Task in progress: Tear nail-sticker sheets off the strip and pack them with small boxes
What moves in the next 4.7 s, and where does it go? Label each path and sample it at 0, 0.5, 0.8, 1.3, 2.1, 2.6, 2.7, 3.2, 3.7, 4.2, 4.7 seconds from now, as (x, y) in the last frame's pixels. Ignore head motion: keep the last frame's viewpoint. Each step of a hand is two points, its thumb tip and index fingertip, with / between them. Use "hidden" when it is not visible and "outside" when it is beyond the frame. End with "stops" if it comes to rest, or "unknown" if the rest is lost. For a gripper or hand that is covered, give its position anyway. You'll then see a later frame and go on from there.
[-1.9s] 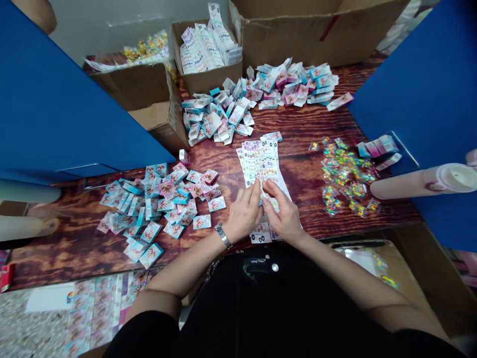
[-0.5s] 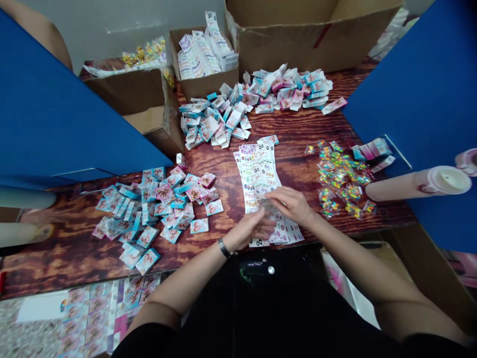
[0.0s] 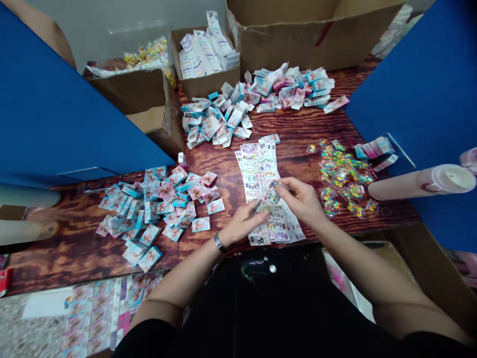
nail-sticker sheet: (268, 200) (254, 198) (265, 199) (344, 172) (288, 178) (287, 172) (293, 172) (305, 180) (301, 183) stops
left hand: (267, 210)/(268, 211) (263, 218)/(265, 197) (265, 204)/(270, 207) (266, 211)/(267, 206) (265, 217)/(266, 212) (267, 219)/(268, 214) (265, 219)/(267, 215) (268, 220)/(270, 216) (244, 188)/(244, 179) (203, 189)/(204, 181) (192, 163)/(191, 160)
right hand: (277, 188)/(273, 186) (262, 211)/(252, 206) (266, 201)/(260, 191) (332, 170)/(331, 172) (289, 178)/(289, 178) (284, 175)/(285, 175) (293, 169)/(293, 170) (304, 178)/(304, 177) (301, 182)/(304, 181) stops

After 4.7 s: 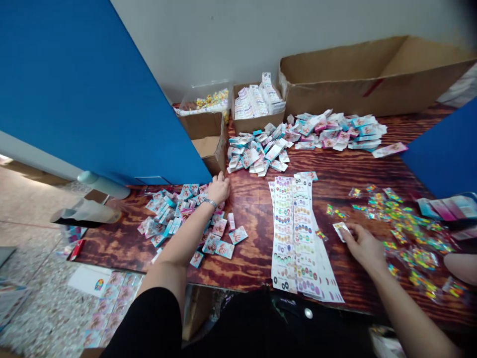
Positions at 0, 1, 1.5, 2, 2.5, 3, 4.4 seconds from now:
bunch of open small boxes: (257, 152) (259, 149) (260, 158) (261, 167) (258, 178) stops
small blue and pink box: hidden hidden hidden hidden hidden (233, 186) (261, 242)
left hand: (230, 186)/(229, 183) (253, 137)/(248, 130) unknown

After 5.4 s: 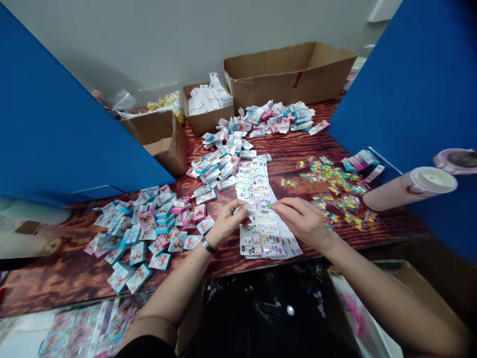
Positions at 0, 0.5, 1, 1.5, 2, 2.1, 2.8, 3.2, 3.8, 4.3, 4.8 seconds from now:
nail-sticker sheet: (271, 207) (260, 219) (255, 221) hidden hidden hidden hidden hidden hidden hidden hidden
small blue and pink box: (243, 212) (241, 219) (244, 226) (245, 225) (249, 224) (249, 225) (251, 223) (250, 225) (243, 225) (187, 220) (187, 223)
left hand: (249, 210)/(249, 211) (248, 230)/(247, 213) (252, 239)/(251, 218) (254, 234)/(253, 215) (256, 231)/(255, 209) (256, 232)/(258, 212) (252, 231)/(255, 213) (253, 229)/(250, 207) (246, 231)/(243, 207) (209, 222)/(201, 202) (267, 244)/(267, 230)
right hand: (281, 213)/(271, 208) (274, 223)/(264, 219) (266, 227)/(257, 226) (265, 232)/(254, 229) (264, 227)/(256, 217) (262, 226)/(255, 218) (259, 222)/(256, 215) (257, 224)/(249, 218) (250, 232)/(243, 213) (277, 201)/(276, 189) (263, 207)/(260, 193)

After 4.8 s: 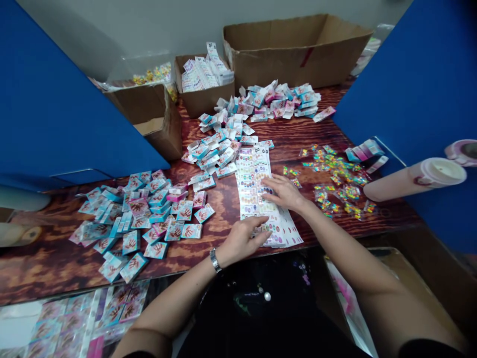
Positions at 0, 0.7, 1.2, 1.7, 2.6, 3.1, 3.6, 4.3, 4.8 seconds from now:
nail-sticker sheet: (265, 194) (248, 221) (254, 217) (253, 216) (294, 182) (289, 190) (268, 196) (247, 223) (251, 230)
small blue and pink box: (203, 184) (203, 184) (203, 184) (203, 184) (203, 184) (206, 181) (217, 187) (239, 211) (244, 219)
left hand: (270, 233)/(270, 219) (253, 202)/(258, 201) (262, 218)/(263, 224) (262, 220)/(265, 215) (255, 210)/(258, 202) (208, 179)/(204, 176) (223, 175)/(222, 181) (243, 196)/(240, 201) (249, 229)/(248, 207)
right hand: (264, 195)/(261, 181) (271, 234)/(260, 231) (271, 204)/(263, 196) (263, 218)/(253, 211) (294, 184)/(295, 181) (292, 190)/(290, 187) (272, 197)/(269, 190) (262, 218)/(253, 216) (263, 219)/(256, 219)

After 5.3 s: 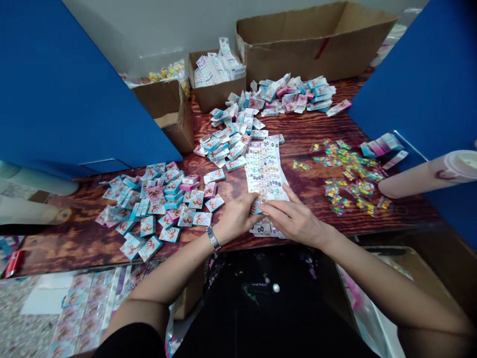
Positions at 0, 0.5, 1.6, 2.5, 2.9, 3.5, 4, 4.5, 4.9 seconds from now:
small blue and pink box: (258, 205) (259, 204) (266, 207) (265, 205) (262, 211) (203, 196) stops
nail-sticker sheet: hidden hidden hidden hidden (272, 180) (272, 180) (274, 185) (259, 200) (270, 195)
left hand: (263, 213)/(260, 196) (262, 214)/(261, 194) (264, 215)/(271, 204) (263, 214)/(265, 189) (258, 210)/(260, 187) (227, 204)/(222, 184) (288, 231)/(290, 226) (262, 196)/(266, 194) (268, 208)/(270, 217)
right hand: (273, 218)/(258, 210) (273, 212)/(264, 203) (270, 208)/(273, 191) (267, 204)/(265, 199) (267, 218)/(260, 202) (272, 189)/(268, 179) (274, 182)/(270, 179) (281, 227)/(270, 225) (286, 191)/(278, 183)

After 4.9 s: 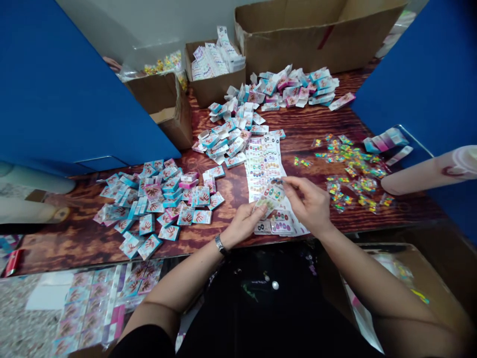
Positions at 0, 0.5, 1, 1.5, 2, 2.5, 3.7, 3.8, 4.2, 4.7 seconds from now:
nail-sticker sheet: (271, 197) (258, 206) (297, 179) (305, 161) (301, 164) (264, 178) (255, 184) (252, 184) (255, 193) (250, 196)
small blue and pink box: (214, 172) (214, 172) (214, 172) (214, 172) (214, 172) (220, 167) (238, 182) (238, 183) (246, 191) (246, 202)
left hand: (269, 206)/(270, 215) (269, 214)/(274, 208) (265, 213)/(266, 195) (251, 206)/(256, 198) (217, 183)/(216, 177) (220, 172)/(227, 160) (232, 171)/(236, 169) (234, 175)/(237, 175) (242, 185)/(240, 182) (249, 211)/(253, 194)
right hand: (286, 189)/(279, 181) (271, 214)/(259, 207) (297, 183)/(293, 179) (305, 163)/(307, 162) (306, 167)/(308, 166) (274, 186)/(272, 183) (269, 193)/(262, 188) (266, 196)/(258, 189) (266, 199)/(257, 198) (265, 208)/(254, 209)

